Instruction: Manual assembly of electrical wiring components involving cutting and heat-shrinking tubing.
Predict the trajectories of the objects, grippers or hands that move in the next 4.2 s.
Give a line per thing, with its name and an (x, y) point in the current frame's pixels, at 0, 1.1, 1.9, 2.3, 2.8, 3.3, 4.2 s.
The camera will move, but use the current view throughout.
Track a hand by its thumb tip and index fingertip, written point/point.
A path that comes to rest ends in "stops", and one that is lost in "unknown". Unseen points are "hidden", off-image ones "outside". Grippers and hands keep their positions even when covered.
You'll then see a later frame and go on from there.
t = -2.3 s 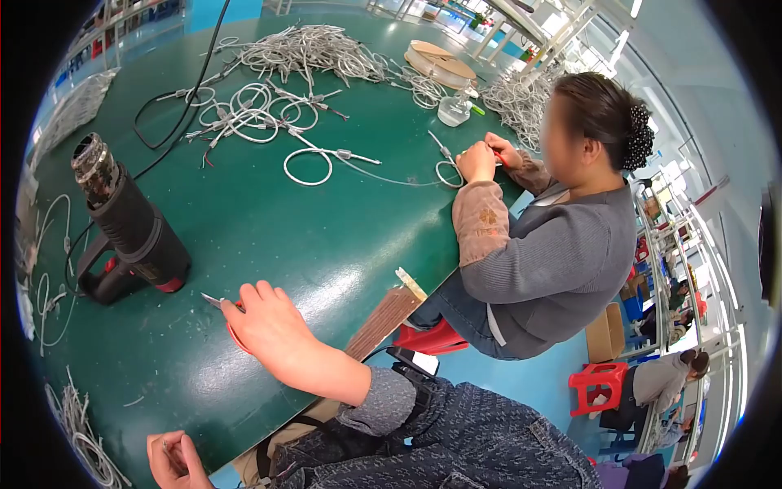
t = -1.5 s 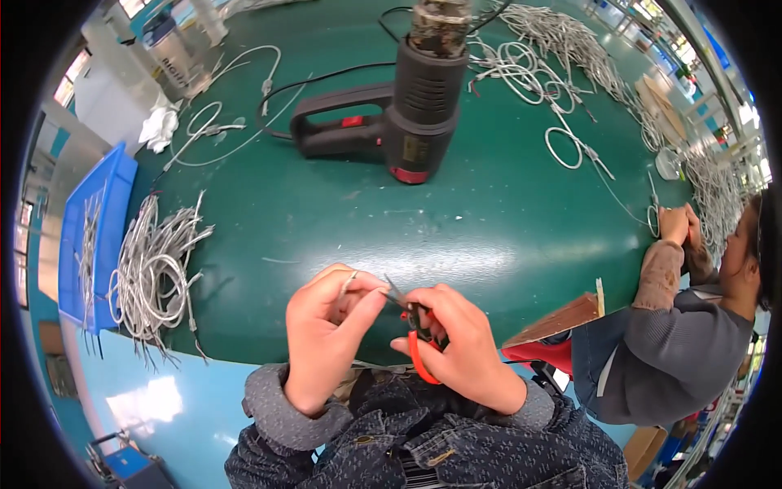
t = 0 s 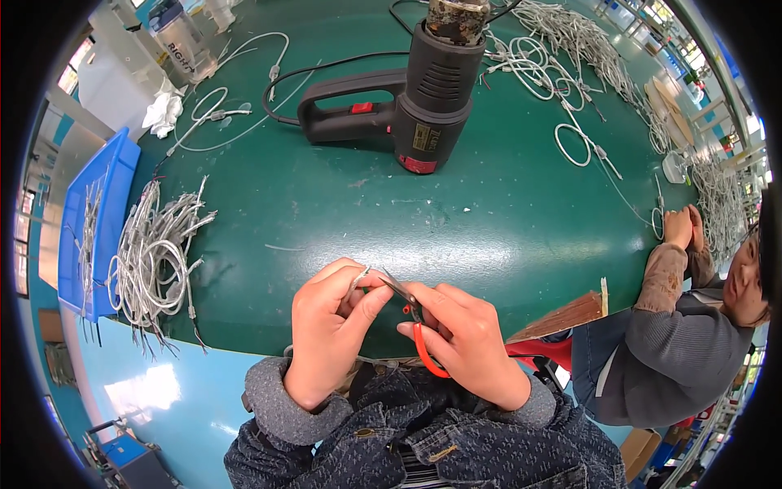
red-handled scissors: (418, 318) (459, 253) (473, 246) stops
silver braided cable: (357, 284) (334, 373) (325, 375) (356, 292) (385, 305) (384, 301) (357, 302)
left hand: (386, 292)/(380, 288) (344, 295)/(337, 304) (329, 297)/(334, 303) (349, 298)/(370, 318) (379, 312)/(388, 319) (370, 309)/(388, 328) (344, 313)/(359, 319)
right hand: (406, 326)/(404, 282) (449, 269)/(452, 239) (372, 324)/(380, 313) (433, 287)/(432, 284) (412, 301)/(407, 294) (410, 292)/(400, 288) (376, 309)/(387, 305)

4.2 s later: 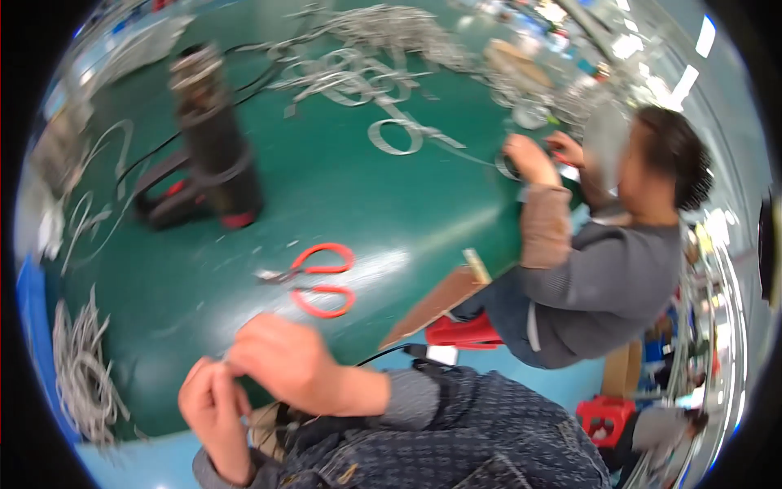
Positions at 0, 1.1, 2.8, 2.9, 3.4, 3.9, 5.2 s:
silver braided cable: (225, 359) (230, 352) (270, 337) (271, 338) (271, 339) (269, 341) (283, 406)
right hand: (237, 361)/(240, 355) (242, 346)/(252, 342) (285, 319)/(284, 325) (284, 319)/(283, 324) (280, 325)/(281, 328) (282, 331)/(278, 328) (273, 389)/(268, 387)

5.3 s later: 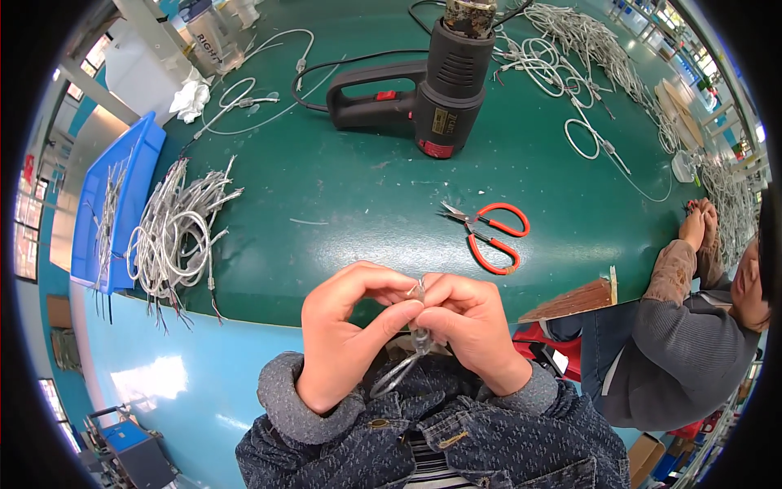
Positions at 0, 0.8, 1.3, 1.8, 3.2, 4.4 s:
silver braided cable: (419, 336) (423, 338) (422, 338) (425, 339) (418, 334) (411, 372)
left hand: (409, 307)/(404, 284) (410, 305)/(395, 281) (409, 305)/(389, 281) (412, 302)/(399, 279) (402, 297)/(394, 296) (372, 303)/(356, 299)

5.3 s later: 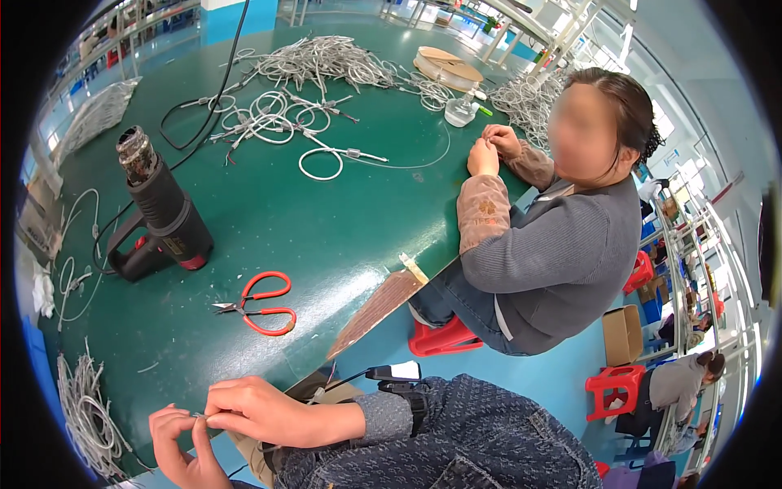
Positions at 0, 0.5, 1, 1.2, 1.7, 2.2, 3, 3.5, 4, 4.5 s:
silver braided cable: (200, 418) (255, 450) (231, 413) (237, 401) (232, 432) (185, 466) (164, 408) (193, 405) (196, 419) (188, 402)
left hand: (197, 421)/(195, 426) (201, 415)/(193, 417) (188, 393)/(180, 396) (170, 385)/(163, 387) (211, 416)/(200, 399) (171, 454)/(168, 448) (167, 414)/(172, 405) (199, 397)/(194, 389) (208, 404)/(202, 399) (199, 389)/(199, 389)
right hand: (216, 421)/(221, 415) (216, 424)/(220, 418) (209, 392)/(215, 393) (207, 378)/(212, 384) (210, 402)/(213, 411) (183, 378)/(178, 375) (187, 327)/(179, 322) (206, 387)/(206, 385) (212, 393)/(205, 383) (299, 304)/(268, 286)

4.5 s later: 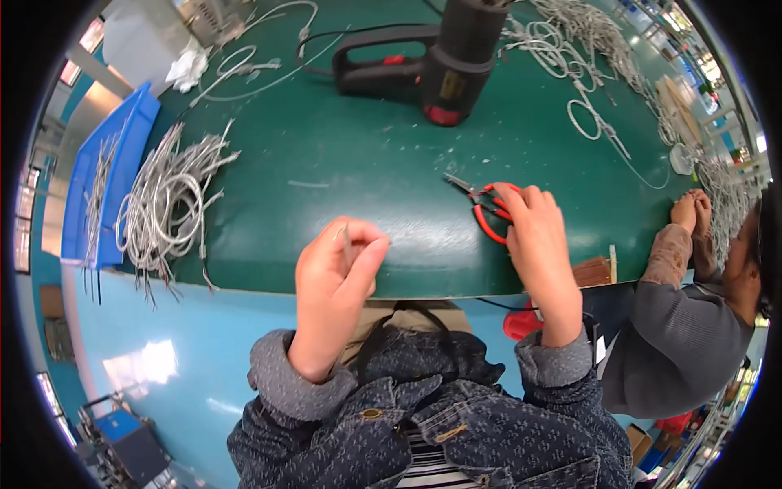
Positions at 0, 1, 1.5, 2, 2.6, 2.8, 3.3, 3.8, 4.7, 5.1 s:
red-handled scissors: (486, 204) (414, 280) (412, 283) (468, 230) (488, 208) stops
silver braided cable: (347, 249) (339, 264) (343, 263) (344, 261) (341, 269) (344, 261) (302, 291) (344, 275) (351, 281) (353, 279)
short clear heat-shrink tube: (376, 250) (379, 243) hidden hidden hidden (387, 250) (399, 252) (363, 258) (359, 267) (362, 268)
left hand: (373, 244)/(374, 244) (373, 254)/(370, 255) (377, 255)/(369, 258) (378, 251)/(377, 257) (372, 262)/(379, 260) (365, 261)/(377, 252) (295, 297)/(320, 292) (345, 279)/(365, 274) (356, 287)/(373, 276) (359, 288)/(368, 281)
right hand: (516, 226)/(501, 190) (430, 283)/(405, 239) (428, 286)/(404, 239) (473, 242)/(467, 201) (390, 267)/(383, 252) (403, 253)/(399, 245) (413, 244)/(401, 238) (387, 247)/(374, 246) (378, 253)/(361, 258) (379, 257)/(366, 262)

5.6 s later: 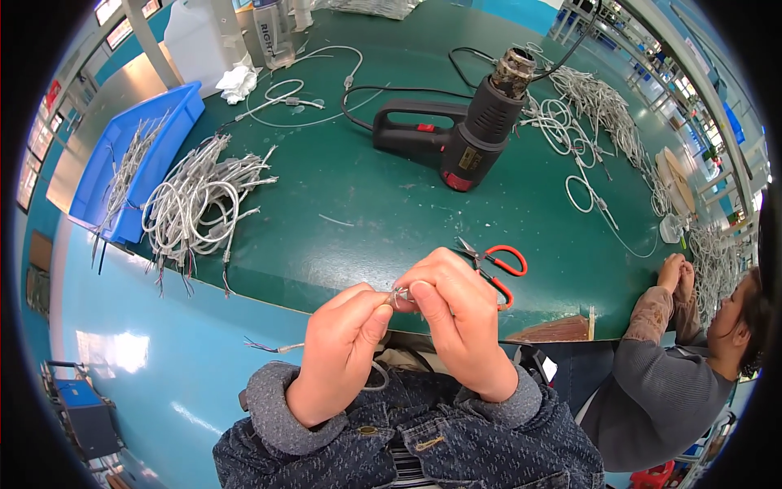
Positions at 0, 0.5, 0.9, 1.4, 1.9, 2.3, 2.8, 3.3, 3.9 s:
silver braided cable: (393, 300) (397, 303) (400, 303) (405, 302) (405, 301) (402, 307) (401, 307) (412, 279) (451, 59)
short clear heat-shrink tube: (404, 292) (406, 294) (409, 294) (414, 291) (414, 293) (416, 287) (418, 278) (421, 269) (478, 54)
left hand: (393, 307)/(394, 311) (397, 312)/(408, 307) (399, 313)/(407, 308) (402, 311)/(410, 306) (402, 312)/(410, 304) (401, 318)/(406, 310) (406, 317)/(411, 306) (407, 290)/(423, 274) (448, 64)/(452, 62)
right hand: (412, 286)/(406, 287) (418, 298)/(417, 292) (418, 297)/(419, 292) (422, 297)/(422, 285) (424, 300)/(429, 282) (415, 307)/(420, 299) (411, 311)/(412, 303) (483, 288)/(507, 263) (524, 271)/(538, 250)

